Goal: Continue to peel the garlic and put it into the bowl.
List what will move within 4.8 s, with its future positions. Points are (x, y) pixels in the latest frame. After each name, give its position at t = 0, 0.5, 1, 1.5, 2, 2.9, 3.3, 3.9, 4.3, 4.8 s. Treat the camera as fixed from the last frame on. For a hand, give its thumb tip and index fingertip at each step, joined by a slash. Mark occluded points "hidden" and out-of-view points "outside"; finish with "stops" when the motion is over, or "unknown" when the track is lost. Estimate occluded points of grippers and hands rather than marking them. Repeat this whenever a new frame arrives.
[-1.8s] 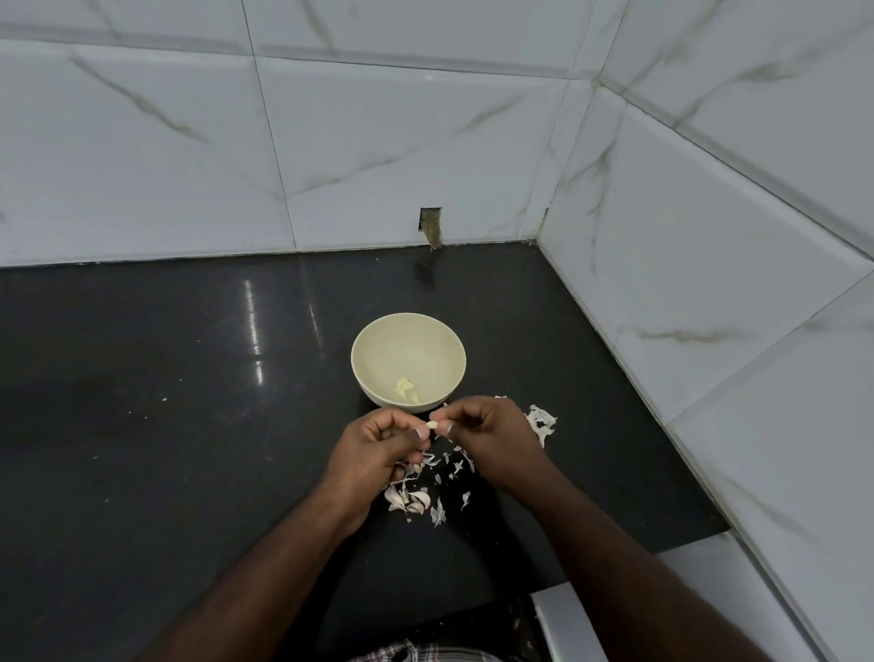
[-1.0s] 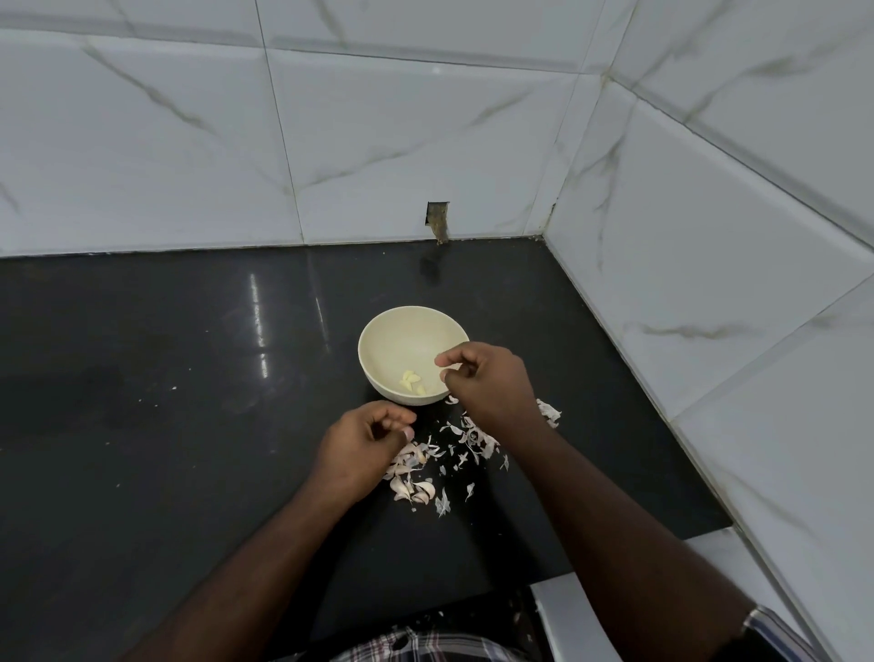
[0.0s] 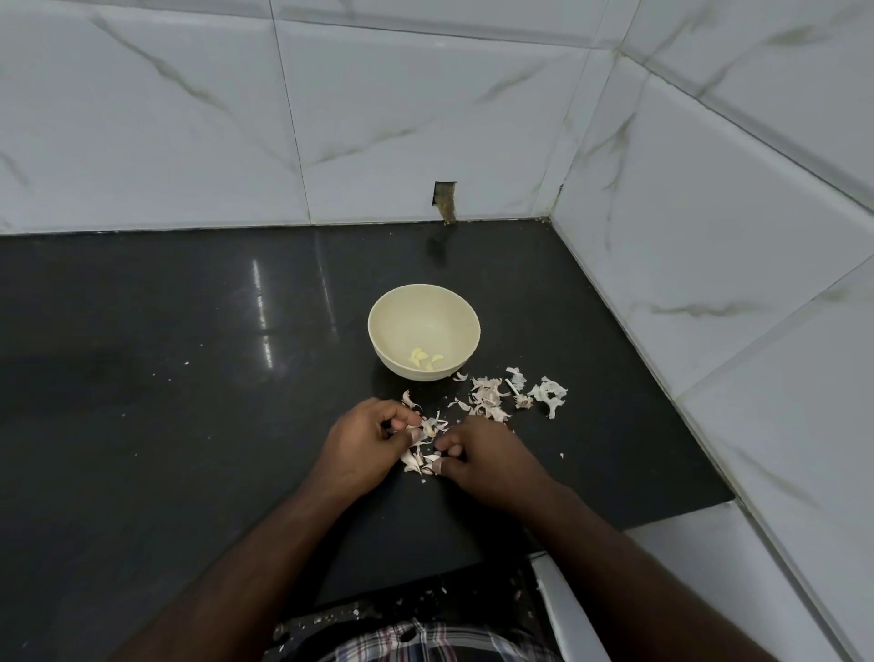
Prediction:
slender garlic clove: hidden hidden (441, 433) (461, 410) (462, 405) (434, 394) (440, 393) (444, 388) (444, 393) (452, 391)
left hand: (419, 432)/(421, 425) (415, 426)/(420, 422) (429, 429)/(435, 425) (457, 415)/(454, 418) (468, 410)/(467, 403) (437, 403)/(431, 398) (440, 405)/(439, 399) (443, 397)/(439, 394) (444, 401)/(443, 399) (438, 394)/(438, 395)
right hand: (435, 462)/(441, 457) (443, 451)/(435, 451) (448, 435)/(440, 433) (471, 419)/(465, 402) (469, 415)/(463, 411) (435, 397)/(438, 402) (443, 398)/(447, 403) (453, 393)/(445, 394) (446, 397)/(445, 399) (453, 391)/(454, 385)

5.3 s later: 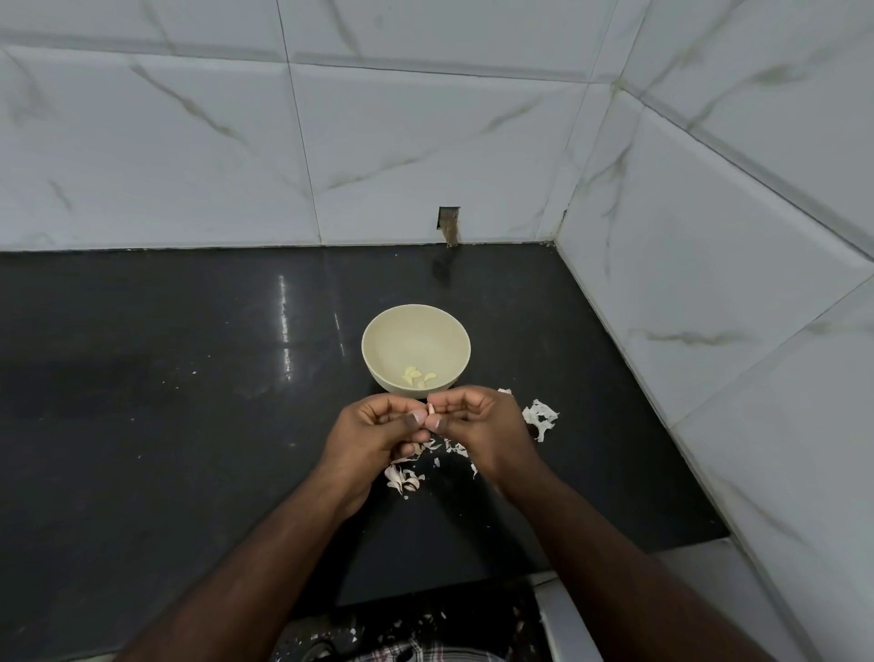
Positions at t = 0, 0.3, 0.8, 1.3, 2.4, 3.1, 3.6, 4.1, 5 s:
right hand: (425, 421)/(429, 401) (426, 419)/(424, 399) (431, 412)/(428, 408) (427, 412)/(426, 411) (429, 422)/(429, 428) (438, 416)/(431, 421) (492, 416)/(478, 409) (437, 422)/(433, 422) (442, 423)/(436, 418)

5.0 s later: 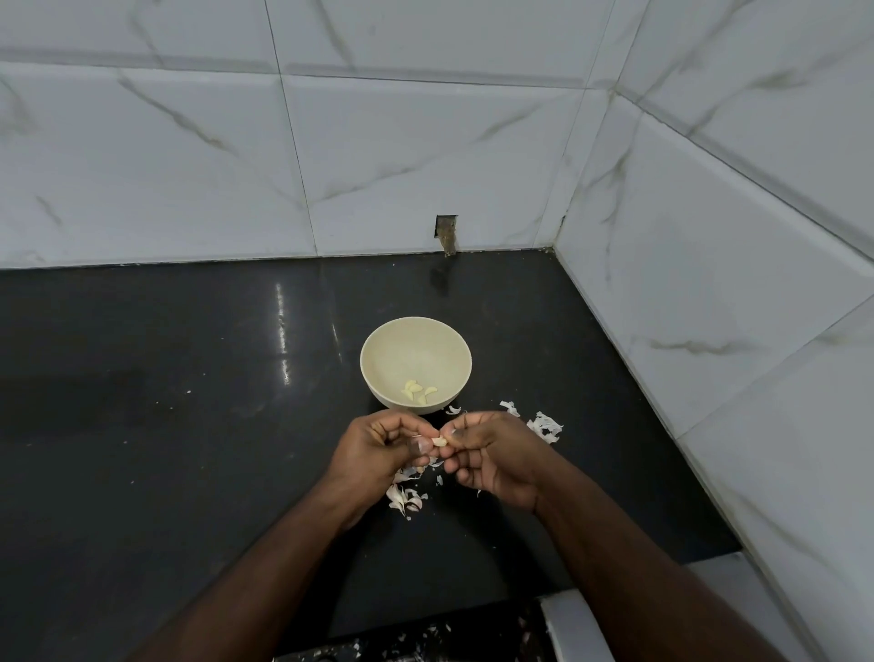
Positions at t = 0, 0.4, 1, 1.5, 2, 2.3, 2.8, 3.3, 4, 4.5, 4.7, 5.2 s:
right hand: (444, 441)/(439, 437) (452, 433)/(446, 437) (452, 426)/(451, 413) (444, 433)/(436, 428) (440, 436)/(437, 421) (441, 434)/(436, 423) (448, 442)/(435, 432) (459, 438)/(448, 425) (471, 419)/(464, 403) (430, 439)/(425, 436) (432, 445)/(433, 446) (447, 456)/(439, 451)

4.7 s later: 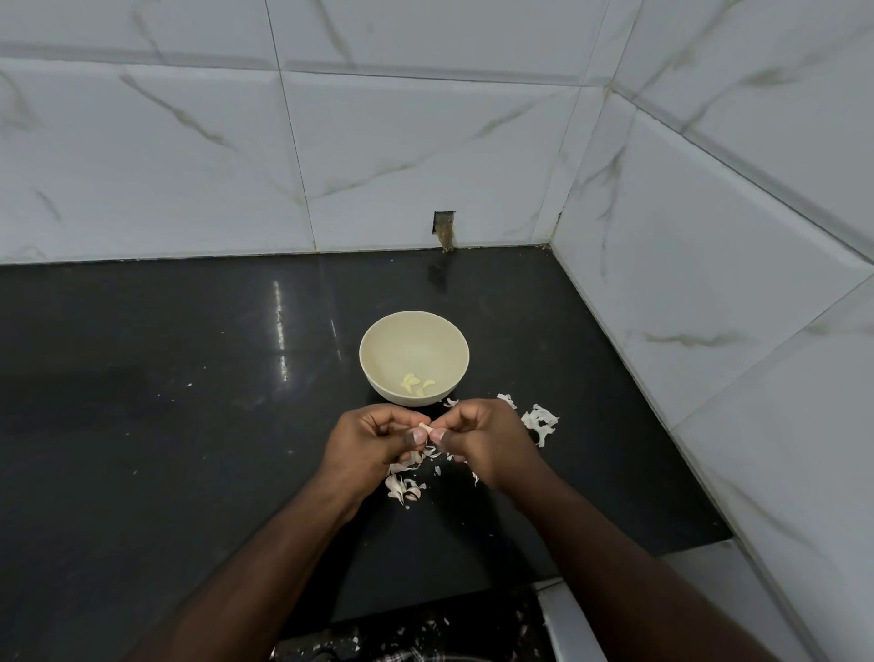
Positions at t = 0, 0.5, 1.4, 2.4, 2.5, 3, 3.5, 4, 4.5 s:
slender garlic clove: (425, 429) (430, 434) (426, 420) (432, 419) (431, 417) (426, 409) (448, 412) (442, 420) (433, 426)
left hand: (424, 437)/(427, 426) (427, 441)/(434, 429) (424, 423)/(424, 422) (426, 427)/(431, 416) (424, 425)/(428, 416) (417, 418)/(424, 416) (423, 419)/(426, 431) (438, 429)/(437, 421) (429, 433)/(422, 429)
right hand: (430, 435)/(431, 436) (445, 445)/(437, 441) (446, 420)/(438, 424) (446, 425)/(443, 432) (447, 424)/(443, 431) (470, 415)/(461, 397) (447, 419)/(429, 407) (447, 425)/(439, 416) (452, 420)/(439, 412)

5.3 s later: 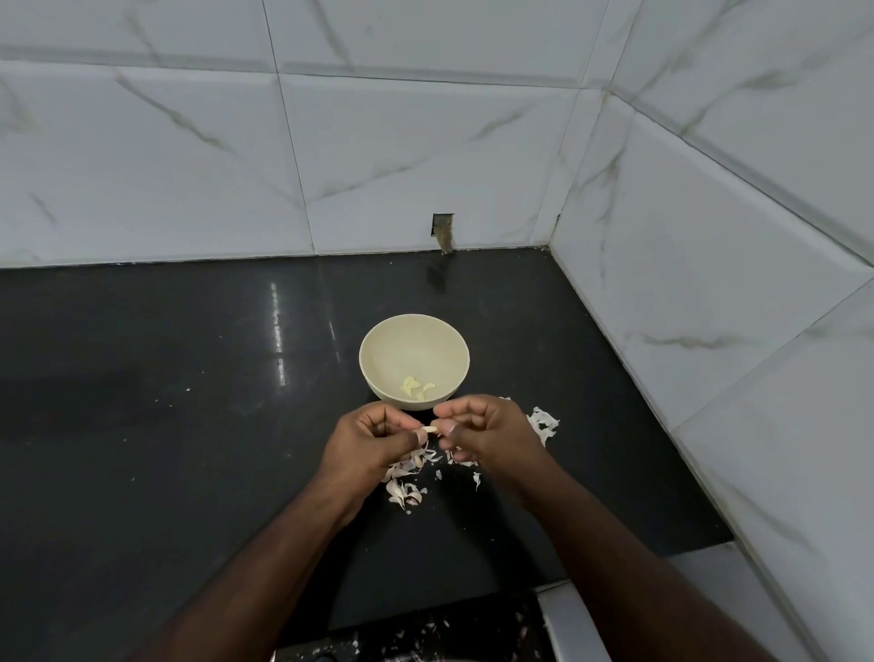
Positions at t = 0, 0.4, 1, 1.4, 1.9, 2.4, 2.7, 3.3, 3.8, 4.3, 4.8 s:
slender garlic clove: (429, 429) (444, 389) (399, 378) stops
pinkish garlic clove piece: hidden hidden hidden (408, 457) (408, 448) (430, 447) (434, 438) stops
left hand: (425, 438)/(417, 434) (387, 416)/(401, 408) (383, 467)/(390, 456) (377, 468)/(390, 461) (408, 448)/(405, 445) (424, 454)/(429, 449) (427, 444)/(434, 442) (430, 440)/(438, 446) (437, 434)/(445, 437) stops
right hand: (440, 427)/(435, 416) (443, 388)/(443, 383) (417, 447)/(401, 439) (411, 462)/(407, 452) (401, 450)/(405, 433) (436, 451)/(436, 455) (441, 444)/(437, 447) (444, 434)/(437, 439) (452, 430)/(438, 430) (442, 427)/(438, 434) (444, 428)/(438, 436)

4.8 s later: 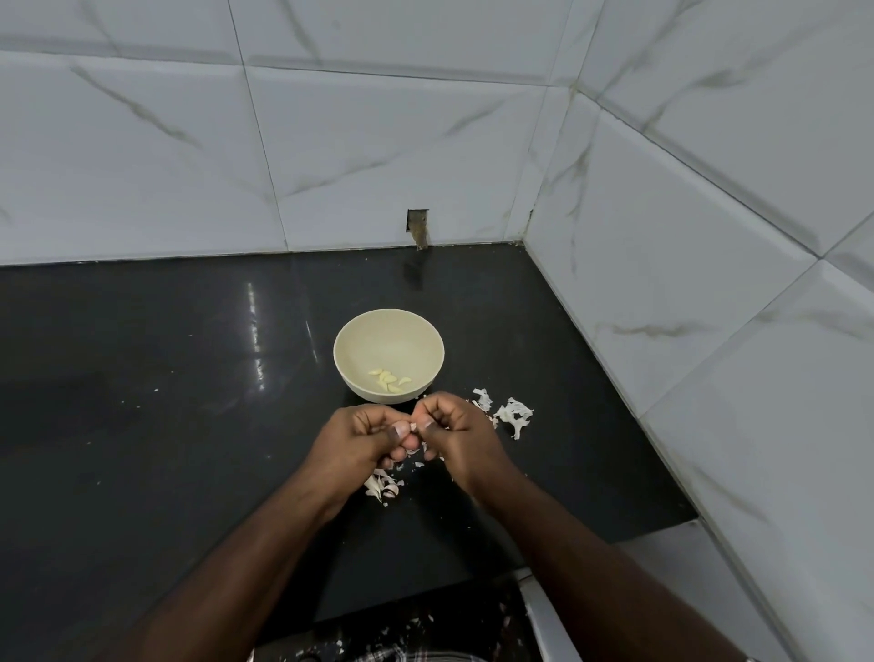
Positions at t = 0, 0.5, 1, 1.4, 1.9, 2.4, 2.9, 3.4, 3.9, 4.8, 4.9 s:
pinkish garlic clove piece: (412, 426) (412, 420) (410, 421) (406, 419) (408, 425) (410, 424) (478, 413) hidden hidden hidden hidden
left hand: (405, 427)/(419, 431) (404, 419)/(414, 427) (403, 423)/(415, 426) (400, 425)/(409, 426) (398, 426)/(412, 431) (406, 415)/(416, 431) (355, 436)/(375, 432) (349, 452)/(359, 440) (349, 457)/(358, 445) (362, 451)/(361, 446) (367, 451)/(365, 444)
right hand: (418, 420)/(412, 427) (419, 414)/(409, 411) (420, 419)/(412, 410) (412, 422)/(407, 413) (419, 427)/(417, 432) (419, 428)/(411, 412) (476, 422)/(475, 414) (389, 489)/(386, 471) (375, 475)/(370, 463) (372, 461)/(373, 453) (368, 457)/(371, 453)

